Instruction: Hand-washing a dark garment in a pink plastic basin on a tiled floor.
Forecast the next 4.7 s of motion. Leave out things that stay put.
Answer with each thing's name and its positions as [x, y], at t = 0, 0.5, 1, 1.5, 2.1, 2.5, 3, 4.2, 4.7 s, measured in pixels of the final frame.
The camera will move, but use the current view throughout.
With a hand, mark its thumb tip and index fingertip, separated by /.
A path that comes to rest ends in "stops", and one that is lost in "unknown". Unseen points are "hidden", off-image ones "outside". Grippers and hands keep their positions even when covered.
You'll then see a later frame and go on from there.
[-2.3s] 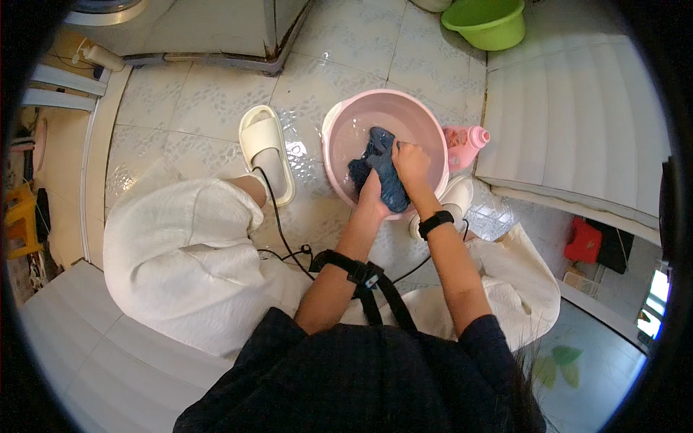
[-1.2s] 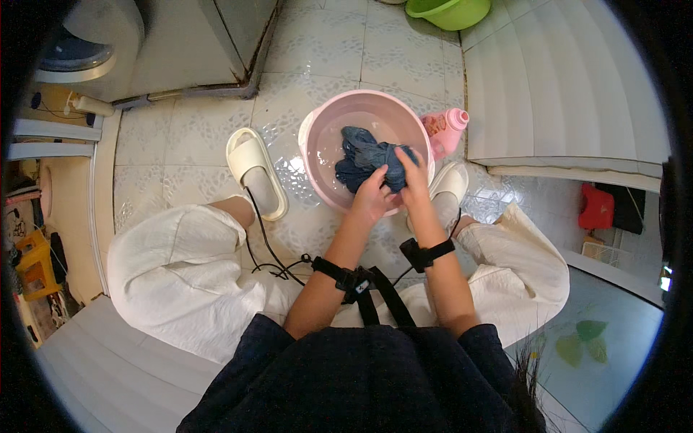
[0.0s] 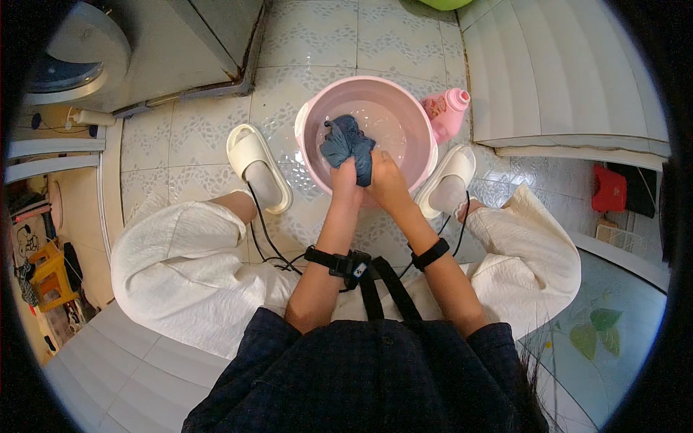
dark blue garment: [349, 145] [352, 146] [348, 142] [357, 152] [372, 155] [378, 156] [352, 151] [378, 127] [369, 134]
left hand: [355, 148]/[356, 140] [356, 149]/[356, 139] [364, 136]/[367, 135] [348, 143]/[351, 137] [369, 151]/[380, 144] [354, 147]/[370, 143] [349, 146]/[362, 140] [378, 121]/[373, 115] [332, 120]/[323, 125]
right hand: [363, 175]/[369, 145] [361, 191]/[357, 182] [371, 143]/[372, 139] [381, 141]/[374, 133] [420, 136]/[413, 151] [423, 114]/[416, 131] [354, 137]/[364, 129] [399, 144]/[397, 123] [429, 121]/[424, 114]

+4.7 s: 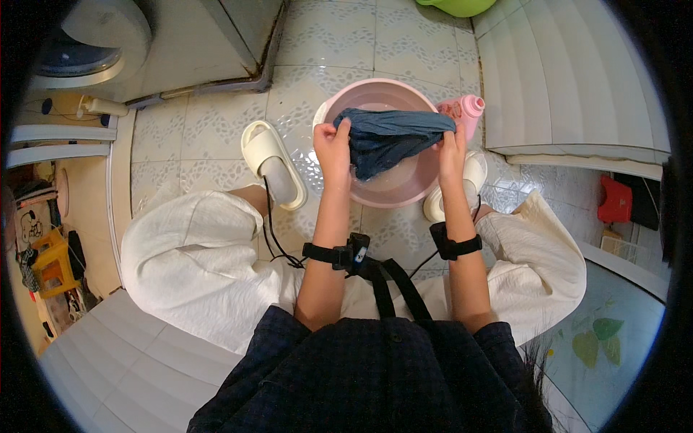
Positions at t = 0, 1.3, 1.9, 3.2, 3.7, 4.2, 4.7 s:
dark blue garment: [387, 135] [404, 142] [380, 151] [393, 162] [392, 157] [377, 157] [364, 154]
left hand: [352, 119]/[342, 124] [397, 150]/[397, 122] [385, 127]/[382, 134] [375, 119]/[389, 128] [380, 133]/[350, 143] [391, 149]/[387, 147] [359, 140]/[353, 133]
right hand: [446, 125]/[441, 119] [386, 152]/[391, 135] [356, 167]/[362, 160] [405, 144]/[388, 147] [428, 139]/[417, 135] [388, 145]/[381, 139] [365, 186]/[380, 134]

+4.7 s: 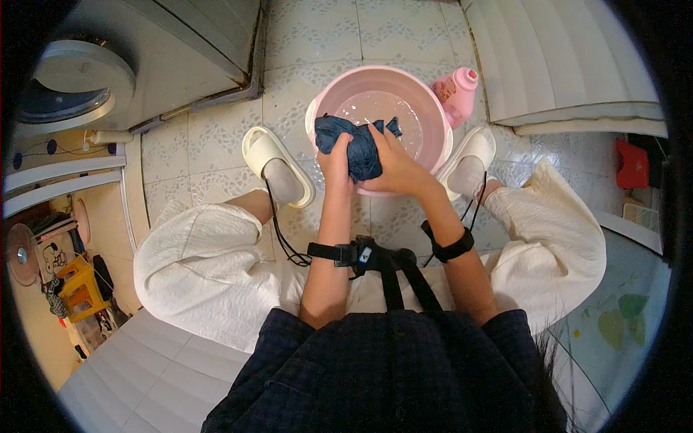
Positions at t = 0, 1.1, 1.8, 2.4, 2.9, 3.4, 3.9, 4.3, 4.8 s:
dark blue garment: [357, 145] [362, 144] [387, 132] [401, 134] [375, 137] [379, 143] [386, 139] [374, 146] [361, 148]
left hand: [350, 132]/[344, 126] [361, 138]/[361, 129] [333, 117]/[342, 124] [395, 154]/[382, 133] [362, 126]/[357, 107] [362, 116]/[344, 111] [359, 130]/[374, 137] [368, 138]/[385, 134] [365, 149]/[376, 144]
right hand: [363, 177]/[371, 123] [357, 178]/[360, 144] [425, 112]/[421, 105] [419, 113]/[412, 106] [403, 142]/[412, 115] [409, 131]/[409, 123] [424, 115]/[415, 114] [374, 124]/[381, 133] [369, 159]/[381, 163]

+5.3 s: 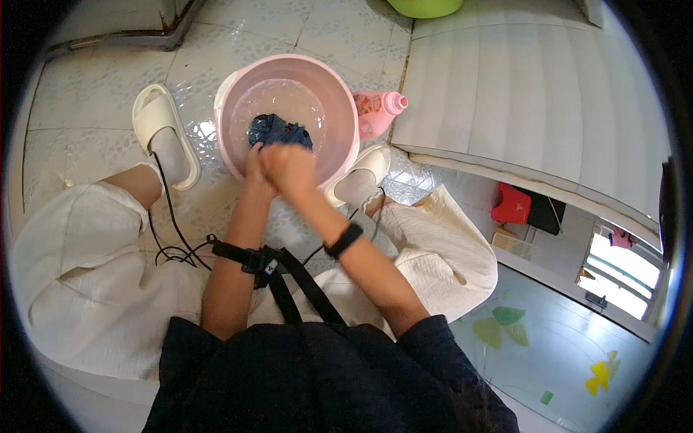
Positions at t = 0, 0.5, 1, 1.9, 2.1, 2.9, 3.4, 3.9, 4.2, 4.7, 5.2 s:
dark blue garment: [279, 133] [299, 146] [283, 143] [297, 145] [295, 144] [304, 127] [295, 133] [274, 124] [271, 135] [278, 138] [278, 139]
left hand: [266, 138]/[284, 133] [278, 134]/[299, 133] [263, 135]/[289, 137] [282, 122]/[298, 121] [278, 131]/[278, 129] [276, 112]/[271, 93] [279, 126]/[286, 134] [265, 128]/[285, 129] [253, 129]/[280, 125] [272, 127]/[294, 126] [267, 119]/[290, 120]
right hand: [274, 153]/[277, 157] [295, 145]/[302, 148] [269, 154]/[275, 160] [340, 119]/[328, 123] [349, 137]/[336, 133] [376, 122]/[374, 119] [347, 110]/[332, 109] [261, 139]/[274, 136] [261, 145]/[273, 145] [285, 122]/[292, 137] [299, 115]/[304, 126]

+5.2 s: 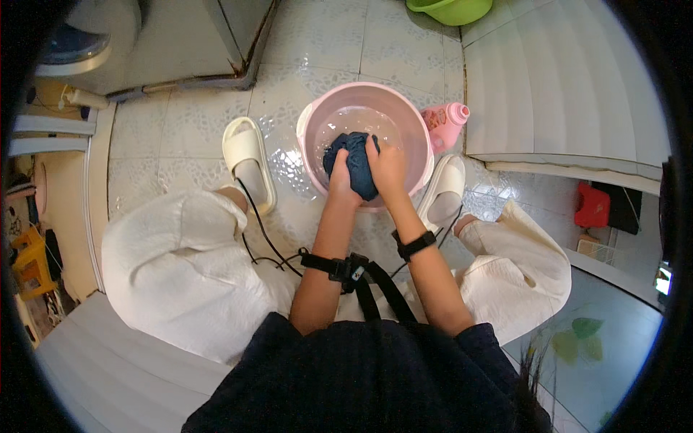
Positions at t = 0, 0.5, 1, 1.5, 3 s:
dark blue garment: [355, 161] [357, 162] [372, 153] [358, 164] [354, 158]
left hand: [342, 144]/[364, 143] [349, 145]/[353, 144] [369, 155]/[372, 160] [350, 143]/[369, 148] [351, 159]/[352, 156]
right hand: [370, 137]/[376, 147] [400, 149]/[400, 150] [405, 151]/[406, 146] [374, 156]/[369, 150] [361, 187]/[366, 153]

